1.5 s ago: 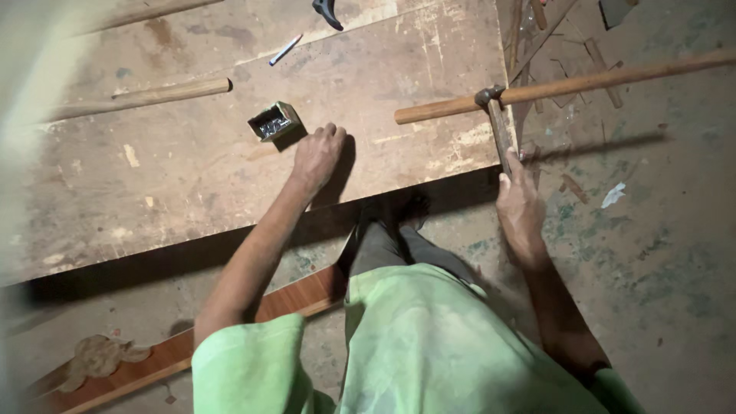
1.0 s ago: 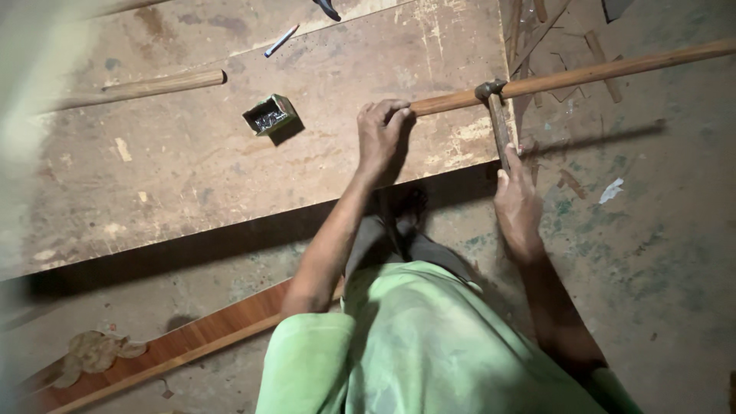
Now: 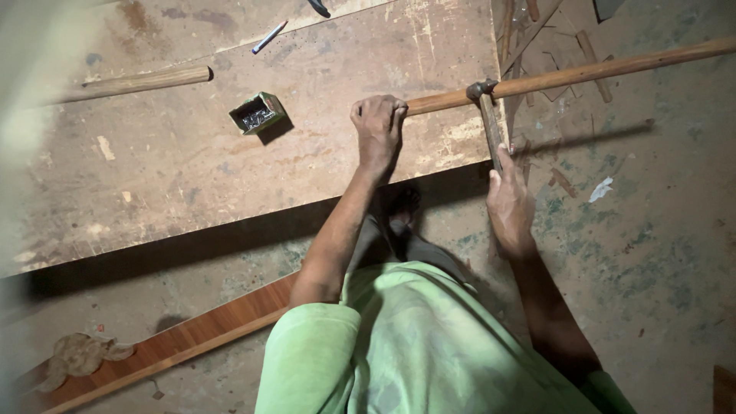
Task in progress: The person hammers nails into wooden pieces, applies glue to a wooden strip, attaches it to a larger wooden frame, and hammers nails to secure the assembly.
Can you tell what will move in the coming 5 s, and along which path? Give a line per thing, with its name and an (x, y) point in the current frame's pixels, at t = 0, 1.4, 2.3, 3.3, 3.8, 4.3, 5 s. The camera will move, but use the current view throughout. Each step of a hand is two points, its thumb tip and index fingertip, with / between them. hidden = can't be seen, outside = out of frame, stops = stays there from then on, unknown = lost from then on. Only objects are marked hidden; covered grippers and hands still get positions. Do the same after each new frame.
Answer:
long wooden strip: (567, 76) (566, 75) (567, 72) (543, 81) (546, 93) (570, 112) (583, 95)
wooden-handled hammer: (492, 132) (451, 146) (470, 170) (448, 3) stops
left hand: (405, 109)/(401, 106) (394, 117)/(386, 94) (396, 115)/(389, 95) (410, 106)/(406, 104) (378, 90)/(386, 104) (486, 137)/(478, 113) (461, 158)/(453, 132)
right hand: (492, 173)/(502, 147) (465, 182)/(468, 152) (472, 188)/(492, 175) (550, 55)/(552, 21) (518, 98)/(517, 77) (535, 128)/(541, 90) (576, 95)/(589, 77)

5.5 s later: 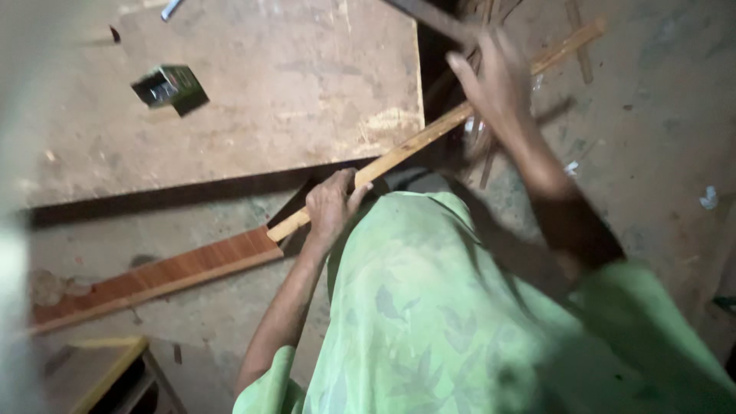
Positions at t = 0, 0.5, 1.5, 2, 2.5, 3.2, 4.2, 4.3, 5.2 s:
long wooden strip: (435, 131) (430, 131) (421, 122) (426, 116) (460, 151) (331, 140) (244, 225) (273, 214) (274, 218)
wooden-handled hammer: (414, 8) (432, 61) (464, 152) (493, 150) (407, 92) (352, 15) stops
left hand: (370, 188)/(354, 178) (380, 190)/(365, 182) (384, 170)/(368, 161) (385, 168)/(370, 160) (394, 187)/(386, 171) (297, 228)/(282, 217) (271, 287)/(255, 285) (270, 287)/(256, 284) (295, 264)/(282, 260)
right hand: (458, 64)/(472, 40) (429, 42)/(436, 26) (474, 183)/(479, 157) (491, 186)/(506, 165) (433, 119)/(426, 89) (313, 196)/(280, 168) (221, 283)/(198, 285) (204, 242)/(192, 250) (258, 80)/(257, 70)

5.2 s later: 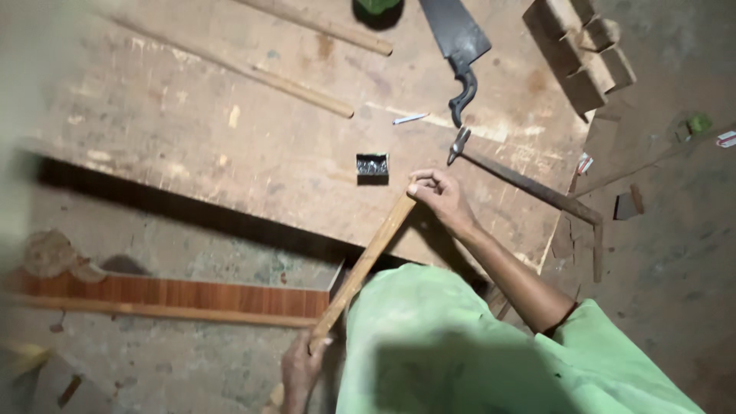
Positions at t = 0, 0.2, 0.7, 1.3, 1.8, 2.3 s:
long wooden strip: (348, 290) (356, 285) (360, 299) (360, 308) (361, 301) (366, 311)
left hand: (327, 341)/(312, 331) (339, 335)/(327, 327) (346, 348)/(333, 349) (349, 348)/(336, 348) (349, 349)/(337, 345) (356, 349)/(343, 350)
right hand: (417, 184)/(416, 175) (462, 99)/(467, 96) (416, 197)/(422, 189) (436, 177)/(430, 188) (421, 192)/(424, 190) (445, 194)/(450, 188)

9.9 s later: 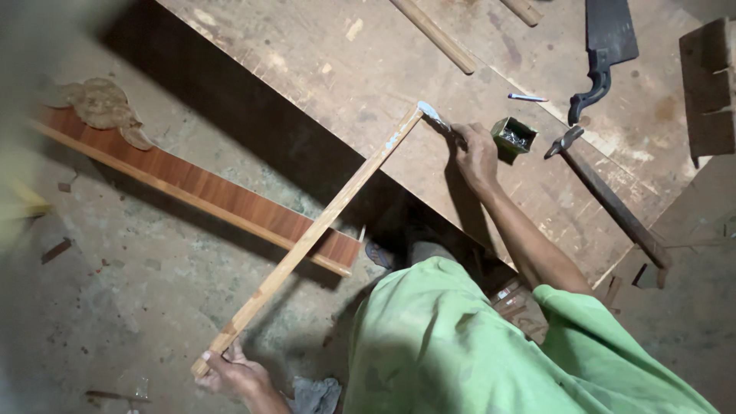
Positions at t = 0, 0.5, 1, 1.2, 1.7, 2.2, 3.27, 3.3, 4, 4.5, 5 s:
small glue spreader: (444, 127) (444, 120) (443, 96) (442, 115) (439, 122) (435, 129) (434, 129) (435, 127) (424, 145) (423, 140) (422, 138)
left hand: (206, 352)/(200, 361) (209, 345)/(204, 353) (212, 344)/(207, 349) (213, 342)/(211, 347) (214, 341)/(208, 350) (211, 347)/(205, 356) (205, 352)/(199, 360) (205, 352)/(198, 360) (201, 351)/(193, 362) (200, 352)/(191, 362) (198, 352)/(186, 363)
right hand: (459, 141)/(454, 126) (461, 137)/(455, 123) (461, 118)/(454, 103) (459, 133)/(454, 119) (451, 140)/(451, 123) (451, 151)/(447, 135) (444, 151)/(440, 134) (445, 148)/(443, 132) (438, 162)/(433, 147) (442, 163)/(429, 144) (435, 159)/(429, 143)

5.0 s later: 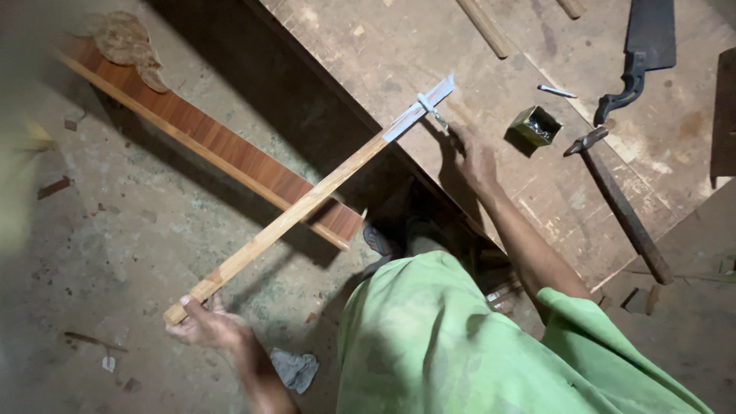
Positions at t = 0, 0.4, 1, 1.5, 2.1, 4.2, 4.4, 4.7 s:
long wooden strip: (312, 199) (315, 199) (320, 195) (322, 195) (322, 195) hidden (296, 137) (321, 151)
small glue spreader: (442, 122) (408, 159) (399, 155) (403, 159) (413, 157) outside outside (478, 80)
right hand: (451, 145)/(448, 128) (424, 179)/(419, 161) (420, 180)/(408, 159) (424, 191)/(414, 169) (428, 186)/(422, 168) outside outside (501, 97)/(495, 77)

